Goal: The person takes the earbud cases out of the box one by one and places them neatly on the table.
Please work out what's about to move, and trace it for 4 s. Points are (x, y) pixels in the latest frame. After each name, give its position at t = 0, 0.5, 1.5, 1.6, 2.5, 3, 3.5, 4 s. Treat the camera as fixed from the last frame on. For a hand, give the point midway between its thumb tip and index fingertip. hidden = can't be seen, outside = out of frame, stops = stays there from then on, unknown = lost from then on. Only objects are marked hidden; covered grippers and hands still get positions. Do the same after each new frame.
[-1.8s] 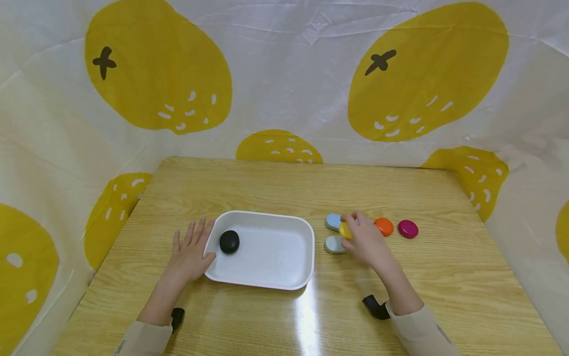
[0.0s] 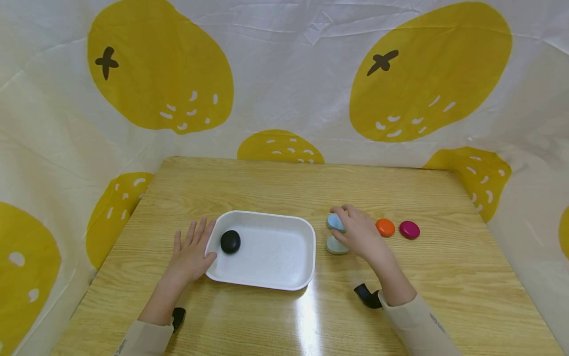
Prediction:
round black earbud case: (230, 241) (230, 241) (230, 241) (230, 241) (235, 243) (244, 230) (304, 212) (370, 222)
right hand: (331, 224) (270, 213) (228, 244) (227, 246) (227, 252) (236, 239) (297, 219) (365, 223)

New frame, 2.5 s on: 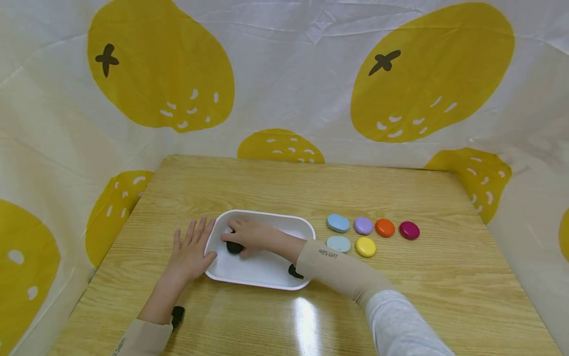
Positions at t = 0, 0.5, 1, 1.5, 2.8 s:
round black earbud case: (235, 242) (244, 230) (304, 212) (370, 222) (388, 247)
right hand: (227, 251) (236, 239) (297, 219) (366, 224) (386, 247)

